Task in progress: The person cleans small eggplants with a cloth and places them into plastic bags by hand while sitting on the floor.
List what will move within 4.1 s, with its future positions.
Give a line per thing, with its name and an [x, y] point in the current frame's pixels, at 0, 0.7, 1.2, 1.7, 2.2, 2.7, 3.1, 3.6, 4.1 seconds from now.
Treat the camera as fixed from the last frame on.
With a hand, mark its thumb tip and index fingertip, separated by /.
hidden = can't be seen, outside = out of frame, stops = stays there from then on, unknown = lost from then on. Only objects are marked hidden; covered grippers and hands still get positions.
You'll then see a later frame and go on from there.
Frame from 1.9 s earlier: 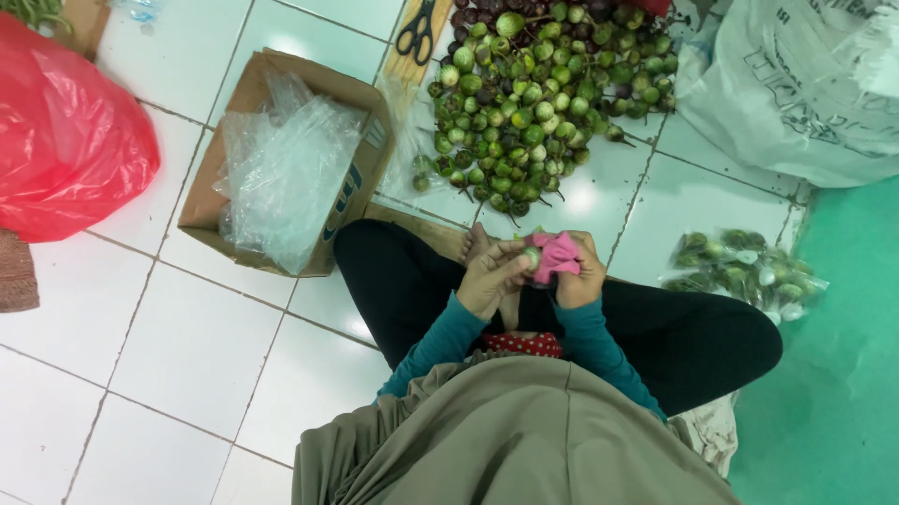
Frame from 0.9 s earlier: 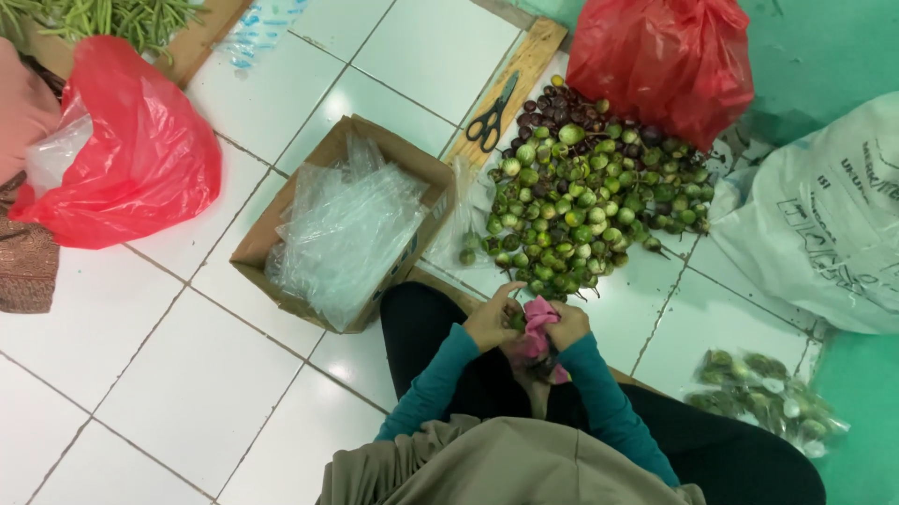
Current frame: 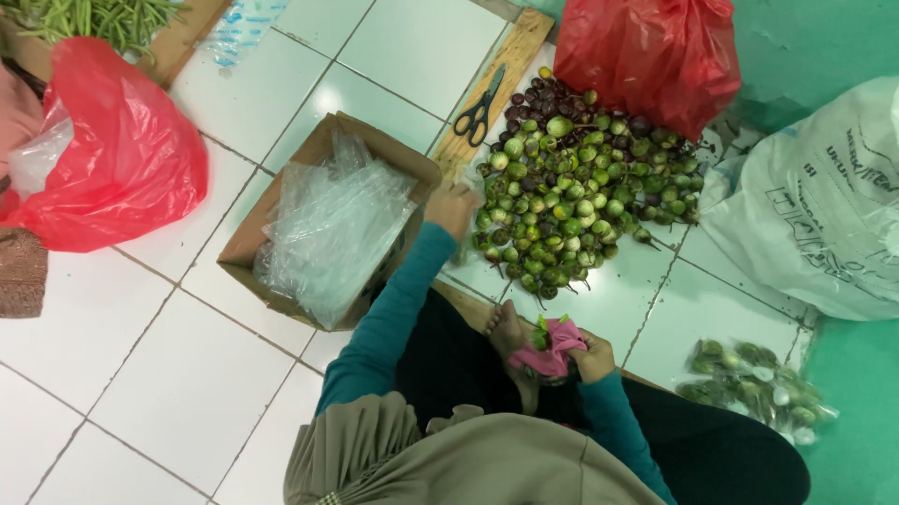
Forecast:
pink cloth: [553, 348] [551, 389] [479, 436] [441, 417] [396, 422] [548, 353] [664, 482] stops
small green eggplant: [539, 338] [527, 341] [492, 311] [490, 322] hidden hidden hidden hidden hidden
clear plastic bag with several eggplants: [462, 231] [467, 298] [472, 302] [471, 303] [469, 284] [477, 251] [508, 256] [573, 299] [602, 308]
left hand: [474, 202]/[472, 205] [468, 318]/[468, 318] [472, 318]/[476, 318] [467, 311]/[474, 298] [454, 280]/[464, 259] [456, 255]/[468, 236] [490, 269]/[504, 245] [574, 305]/[584, 273] [556, 382]/[555, 335]
right hand: [557, 340]/[558, 334] [552, 342]/[553, 330] [518, 315]/[517, 306] [509, 324]/[506, 313] [486, 284]/[482, 268] [593, 349]/[594, 334] [536, 319]/[557, 278] [555, 319]/[555, 301] [588, 354]/[588, 327]

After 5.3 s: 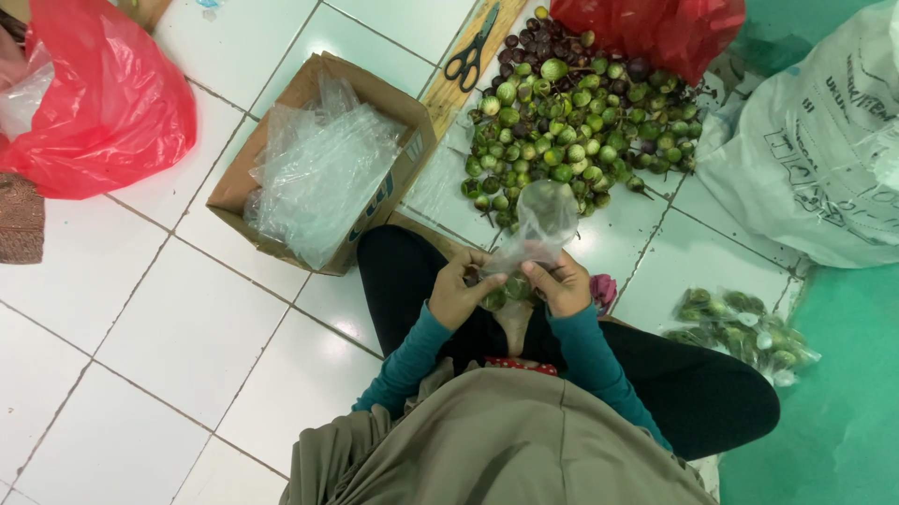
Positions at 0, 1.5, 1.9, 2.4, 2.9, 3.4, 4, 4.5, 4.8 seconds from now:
clear plastic bag with several eggplants: [525, 252] [514, 316] [514, 311] [505, 310] [497, 301] [496, 303] [504, 301] [512, 304] [505, 300]
left hand: [507, 275]/[491, 265] [505, 344]/[504, 335] [509, 342]/[503, 341] [505, 345]/[508, 336] [510, 338]/[513, 338] [504, 338]/[507, 342] [522, 328]/[516, 343] [533, 333]/[533, 341] [519, 322]/[520, 324]
right hand: [525, 261]/[528, 246] [523, 276]/[517, 266] [542, 255]/[540, 248] [522, 267]/[525, 266] [503, 295]/[504, 278] [505, 304]/[516, 244] [554, 245]/[551, 223] [537, 262]/[534, 256] [489, 288]/[494, 275]

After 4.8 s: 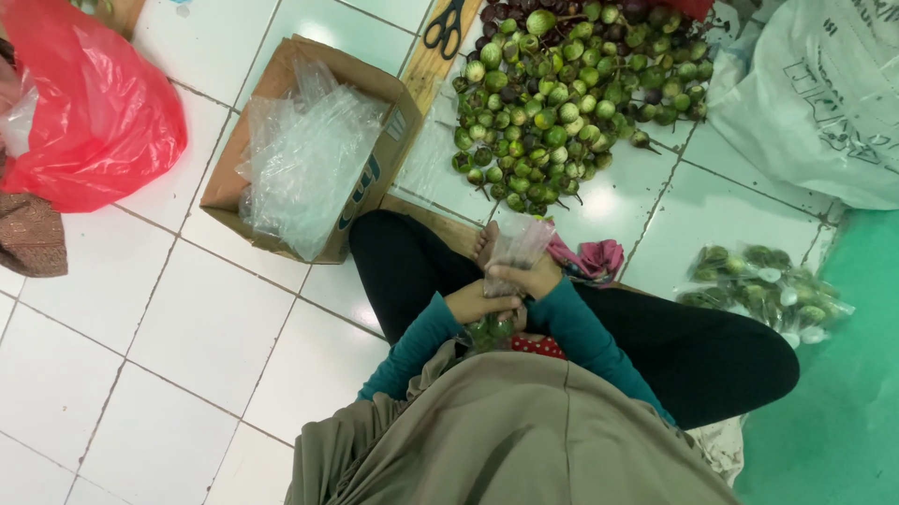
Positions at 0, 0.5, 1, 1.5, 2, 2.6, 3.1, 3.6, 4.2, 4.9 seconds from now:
pink cloth: [584, 258] [584, 258] [565, 258] [576, 260] stops
clear plastic bag with several eggplants: [503, 281] [491, 277] [477, 274] [470, 306] [479, 263] [482, 301] [462, 272] [461, 312] [471, 258] [469, 256]
left hand: [518, 303]/[520, 305] [490, 265]/[508, 278] [474, 257]/[497, 273] [491, 281]/[496, 307] [485, 257]/[475, 281] [497, 300]/[480, 318] [469, 264]/[456, 292] [481, 284]/[466, 321] [478, 251]/[481, 214] [462, 236]/[462, 233]
right hand: [484, 270]/[490, 256] [556, 201]/[549, 203] [559, 253]/[571, 251] [482, 268]/[481, 260] [543, 199]/[558, 198] [517, 291]/[517, 282] [551, 203]/[554, 170] [492, 301]/[479, 282] [476, 237]/[478, 239] [469, 248]/[466, 231]

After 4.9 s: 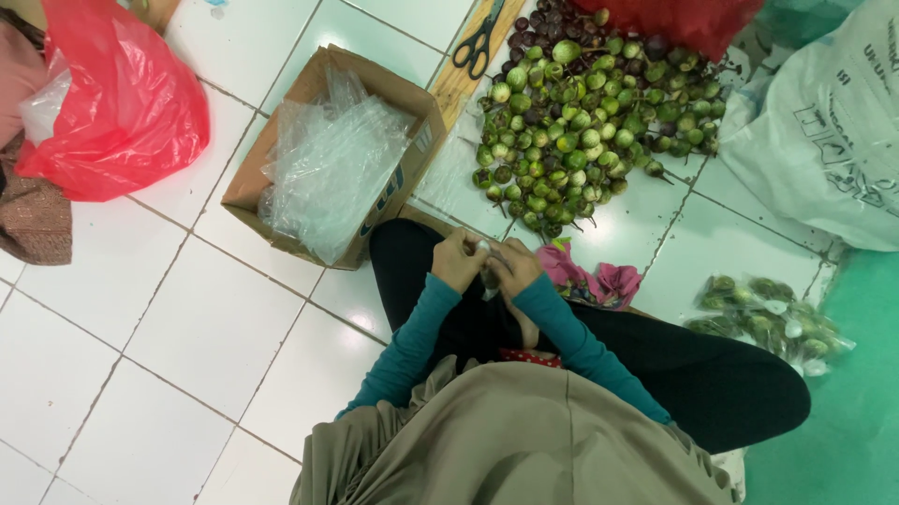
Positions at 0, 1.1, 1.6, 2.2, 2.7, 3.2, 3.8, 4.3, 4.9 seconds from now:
clear plastic bag with several eggplants: [486, 267] [478, 266] [478, 262] [497, 260] [592, 260] [738, 306] [726, 307] stops
left hand: [481, 247]/[480, 244] [474, 258]/[472, 261] [474, 263]/[478, 256] [494, 273]/[496, 256] [583, 283]/[592, 243] [706, 341]/[709, 314] [706, 339]/[697, 314] [580, 267]/[586, 252] [476, 219]/[481, 207]
right hand: [487, 260]/[484, 243] [483, 265]/[485, 235] [475, 261]/[480, 228] [500, 250]/[504, 249] [598, 244]/[590, 235] [740, 312]/[737, 309] [733, 339]/[742, 333] [584, 237]/[573, 230] [554, 253]/[563, 239]

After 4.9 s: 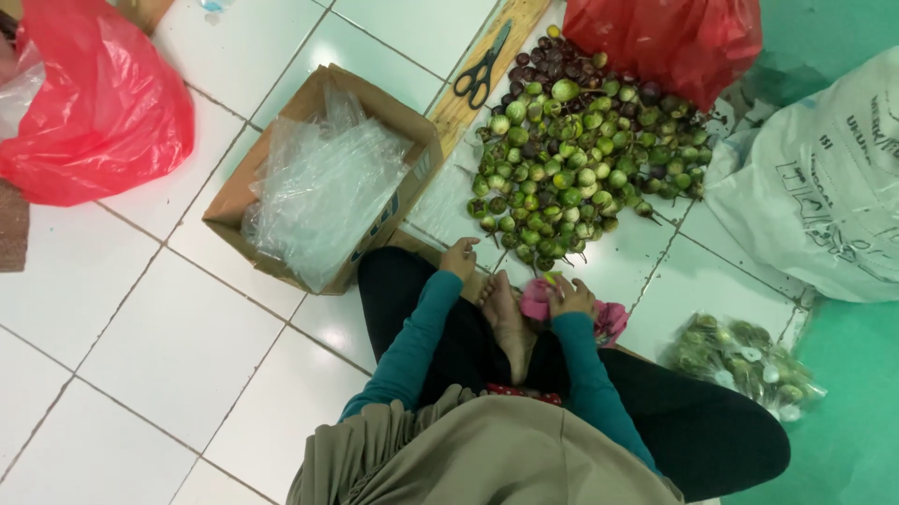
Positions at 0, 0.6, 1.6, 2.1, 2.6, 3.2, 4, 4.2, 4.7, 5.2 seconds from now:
pink cloth: [573, 310] [580, 312] [584, 319] [574, 316] [591, 318] [565, 319] [567, 330] [577, 320] [562, 322] [567, 319]
small green eggplant: hidden hidden [508, 213] [531, 262] [554, 312] [543, 320] [527, 332] [554, 337] [547, 324] hidden
left hand: [472, 252]/[477, 240] [501, 190]/[502, 182] [511, 223]/[498, 191] [575, 324]/[578, 304] [567, 331]/[562, 292] [553, 343]/[565, 318] [552, 344]/[544, 306] [561, 343]/[544, 302] [576, 357]/[560, 294] [570, 350]/[576, 310]
right hand: [547, 290]/[556, 276] [539, 319]/[549, 294] [566, 309]/[574, 306] [569, 308]/[597, 289] [611, 318]/[603, 293] [559, 317]/[593, 293] [557, 323]/[549, 323] [587, 317]/[576, 330] [566, 320]/[558, 312] [576, 321]/[573, 309]

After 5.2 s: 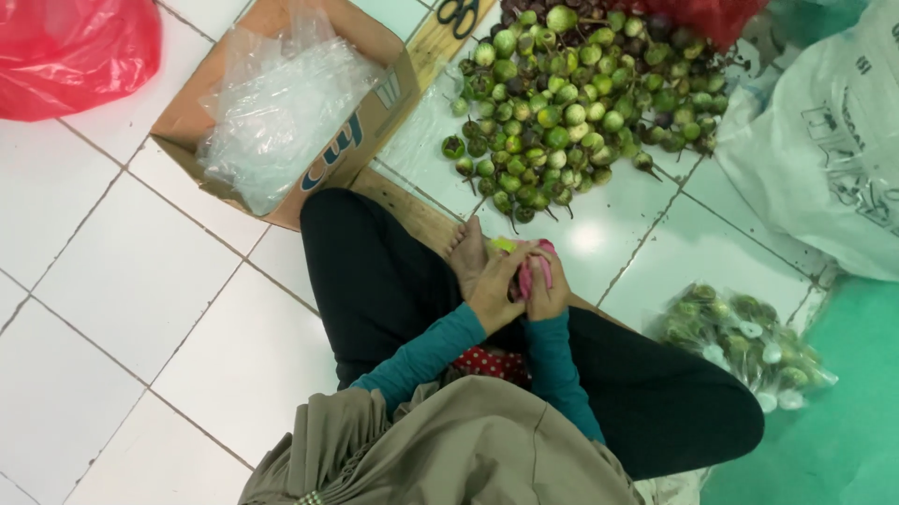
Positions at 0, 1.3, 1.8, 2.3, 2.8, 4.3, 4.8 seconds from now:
pink cloth: [534, 267] [578, 265] [578, 265] [578, 265] [578, 265] [566, 253] [568, 252]
small green eggplant: hidden [508, 251] [485, 233] [484, 241] [487, 236] [393, 166] [391, 170]
clear plastic bag: [420, 137] [426, 152] [443, 231] [459, 240] [487, 227] [371, 135] [365, 148]
left hand: [528, 294]/[533, 245] [411, 176]/[412, 175] [454, 215]/[457, 207] [451, 218]/[454, 197] [470, 217]/[492, 202] [437, 182]/[447, 163] [560, 208]/[572, 193]
right hand: [534, 258]/[533, 247] [490, 251]/[487, 253] [458, 243]/[459, 218] [481, 257]/[489, 249] [486, 244]/[495, 251] [556, 252]/[575, 236] [548, 242]/[574, 229]

